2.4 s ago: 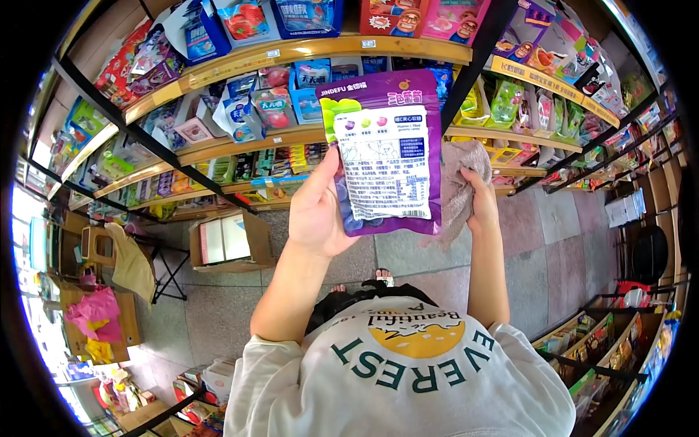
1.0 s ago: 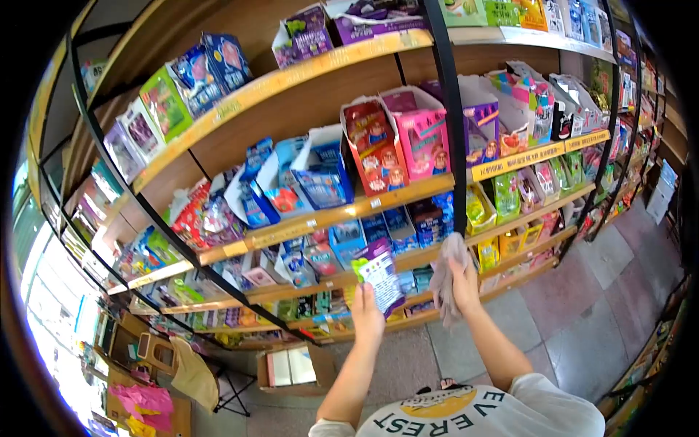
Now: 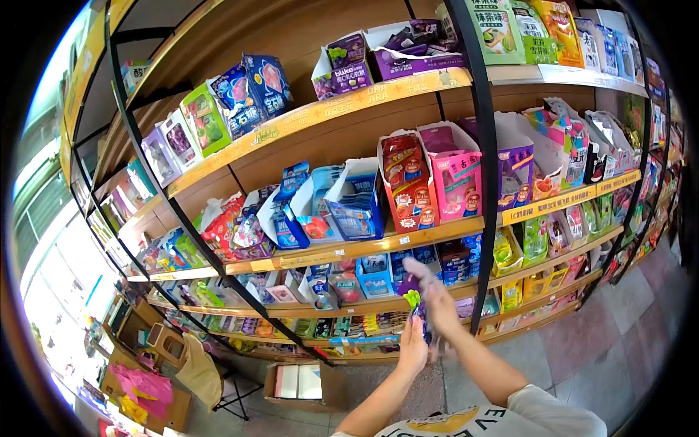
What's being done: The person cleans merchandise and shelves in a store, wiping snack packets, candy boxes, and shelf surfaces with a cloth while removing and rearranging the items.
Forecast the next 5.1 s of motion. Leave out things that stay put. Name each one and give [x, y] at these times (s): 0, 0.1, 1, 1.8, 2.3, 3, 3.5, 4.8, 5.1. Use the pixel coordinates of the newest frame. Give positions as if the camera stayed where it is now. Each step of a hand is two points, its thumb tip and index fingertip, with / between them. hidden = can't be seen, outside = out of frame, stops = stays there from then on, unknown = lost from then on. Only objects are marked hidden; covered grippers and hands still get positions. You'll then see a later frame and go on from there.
gray-pink cleaning cloth: [428, 300] [454, 313] [339, 27] [369, 49] [357, 59] [362, 64] [357, 50] [520, 77] [532, 97]
purple grape candy pouch: [414, 300] [422, 299] [301, 274] [271, 259] [267, 210] [308, 89] [303, 86] [354, 55] [355, 50]
purple grape candy pouch: [346, 51] [346, 51] [346, 51] [315, 64] [311, 103] [311, 103] [311, 101] hidden hidden
left hand: [410, 316]/[419, 305] [407, 311]/[420, 302] [290, 277]/[295, 278] [260, 263]/[268, 261] [247, 213]/[256, 209] [300, 85]/[292, 92] [294, 82]/[291, 84] [339, 54]/[324, 28] [361, 74]/[354, 70]
right hand: [427, 290]/[423, 284] [446, 275]/[430, 279] [318, 23]/[327, 21] [334, 36]/[341, 25] [352, 72]/[357, 64] [341, 64]/[340, 60] [335, 40]/[336, 35] [520, 54]/[519, 31] [529, 76]/[525, 53]

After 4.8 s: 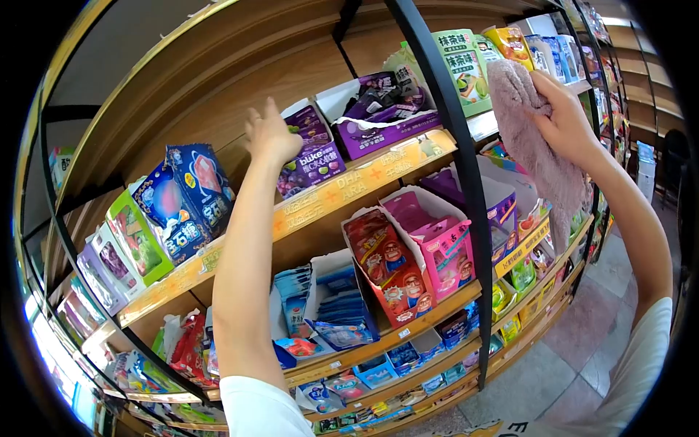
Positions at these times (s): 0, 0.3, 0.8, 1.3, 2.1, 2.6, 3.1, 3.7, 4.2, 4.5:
gray-pink cleaning cloth: [532, 137] [544, 157] [568, 182] [606, 214] [534, 328] [511, 393] outside outside outside outside
small purple grape candy display box: [306, 155] [308, 147] [287, 168] [286, 177] hidden hidden hidden hidden hidden hidden
wide purple snack display box: [380, 115] [380, 115] [380, 115] [355, 128] hidden hidden hidden hidden hidden hidden
purple and black freeze-dried snack packet: hidden hidden hidden [334, 110] [519, 341] [485, 407] outside outside outside outside
left hand: [286, 135]/[264, 100] [325, 160]/[313, 156] [325, 140]/[314, 120] [327, 130]/[321, 121] [501, 348]/[496, 335] [450, 419]/[441, 409] outside outside outside outside
right hand: [529, 108]/[527, 79] [538, 131]/[532, 105] [571, 161]/[567, 142] [609, 201]/[610, 187] [544, 301]/[519, 302] [501, 396]/[489, 379] outside outside outside outside

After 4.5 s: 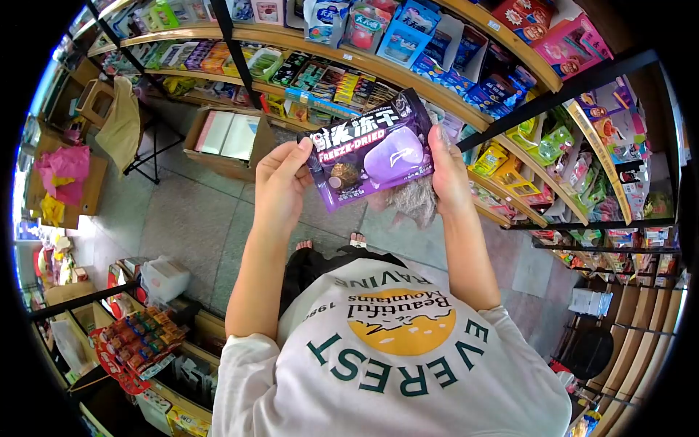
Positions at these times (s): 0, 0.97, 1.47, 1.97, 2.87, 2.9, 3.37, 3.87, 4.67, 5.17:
gray-pink cleaning cloth: [413, 197] [422, 197] [437, 196] [441, 166] [448, 185] [448, 185] [445, 198] [461, 177] [488, 140] [480, 143]
purple and black freeze-dried snack packet: [371, 151] [386, 143] [401, 142] [397, 115] [404, 124] [403, 124] [428, 121] [436, 119] [427, 158] [425, 171]
left hand: [304, 139]/[314, 148] [307, 136]/[318, 130] [371, 181]/[365, 157] [382, 153]/[384, 129] [377, 163]/[375, 141] [380, 165]/[376, 141] [385, 154]/[383, 124] [392, 154]/[393, 123] [368, 183]/[381, 154] [373, 189]/[389, 158]
right hand: [434, 126]/[410, 126] [452, 134]/[427, 127] [458, 136]/[434, 126] [485, 137]/[458, 125] [446, 151]/[440, 131] [446, 151]/[440, 130] [456, 162]/[452, 135] unknown

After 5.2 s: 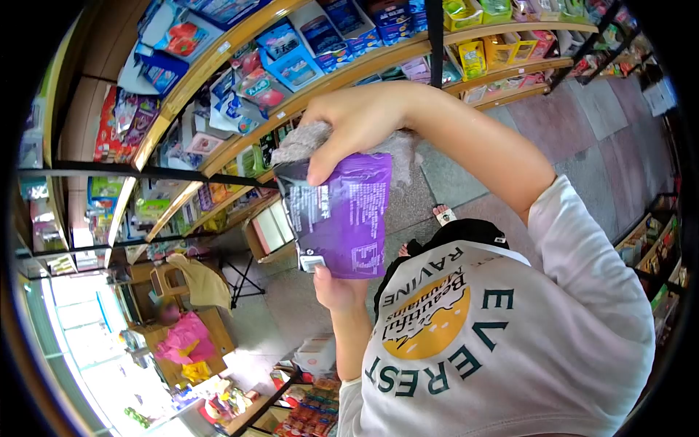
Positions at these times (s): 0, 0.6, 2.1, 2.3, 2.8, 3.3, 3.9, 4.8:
gray-pink cleaning cloth: [349, 147] [295, 143] [400, 135] [372, 103] [371, 100] [416, 31] [449, 9] hidden
purple and black freeze-dried snack packet: [336, 215] [318, 204] [308, 122] [330, 134] [362, 113] [365, 19] outside [182, 39]
left hand: [315, 260]/[318, 218] [299, 203]/[293, 179] [258, 131]/[278, 100] [290, 120]/[300, 94] [335, 104]/[347, 85] [366, 21]/[375, 13] outside [141, 54]/[160, 34]
right hand: [314, 182]/[317, 166] [283, 163]/[279, 144] [403, 158]/[390, 129] [370, 129]/[363, 94] [336, 49]/[329, 58] [404, 50]/[394, 14] outside unknown

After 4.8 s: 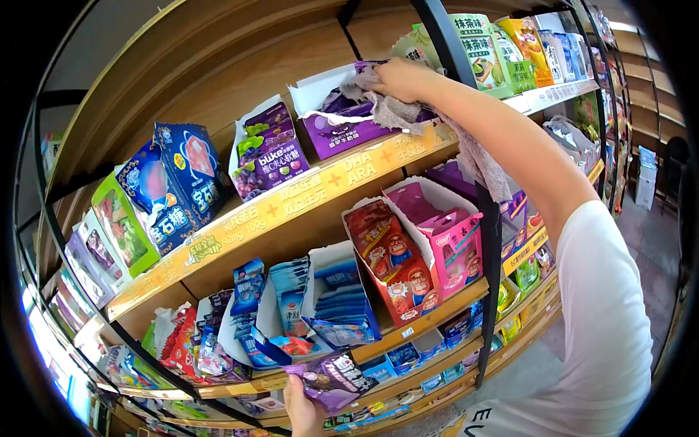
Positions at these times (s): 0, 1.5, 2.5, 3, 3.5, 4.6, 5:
gray-pink cleaning cloth: [421, 118] [366, 98] [367, 79] [495, 77] [613, 237] [656, 306] [640, 300]
purple and black freeze-dried snack packet: [331, 380] [290, 404] [193, 213] [273, 65] [382, 77] hidden hidden
left hand: [287, 374]/[302, 359] [246, 399]/[255, 380] [138, 179]/[158, 170] [237, 41]/[252, 52] [386, 78]/[369, 73] [440, 43]/[416, 26] [489, 13]/[463, 14]
right hand: [381, 86]/[383, 75] [331, 88]/[324, 76] [352, 60]/[340, 57] outside [616, 212]/[614, 187] [663, 287]/[664, 273] [646, 281]/[647, 266]

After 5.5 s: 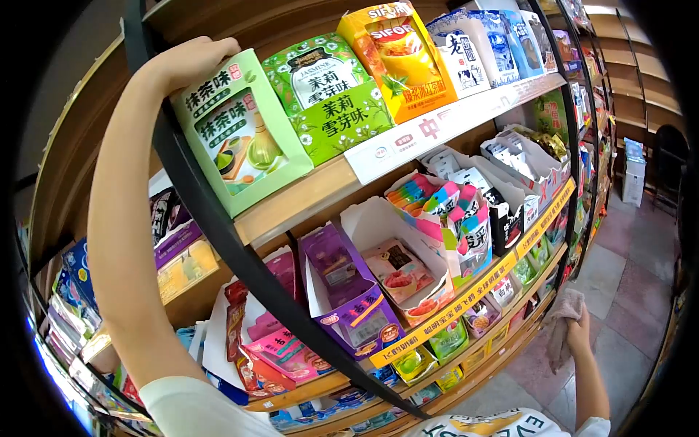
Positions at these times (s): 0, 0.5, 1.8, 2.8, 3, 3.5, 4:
gray-pink cleaning cloth: [564, 322] [544, 305] [518, 321] [522, 339] [529, 331] [528, 318] [528, 313]
green matcha snack packet: hidden hidden [330, 352] [485, 360] [487, 348] [491, 336] [491, 335]
left hand: [230, 52]/[219, 79] [213, 90]/[209, 87] [238, 335]/[263, 320] [456, 332]/[463, 323] [447, 351]/[454, 340] [485, 368]/[479, 360] [491, 365]/[486, 360]
right hand: [567, 314]/[571, 296] [544, 298]/[544, 282] [522, 310]/[518, 294] [505, 341]/[491, 320] [514, 329]/[500, 316] [513, 319]/[501, 305] [514, 322]/[501, 304]

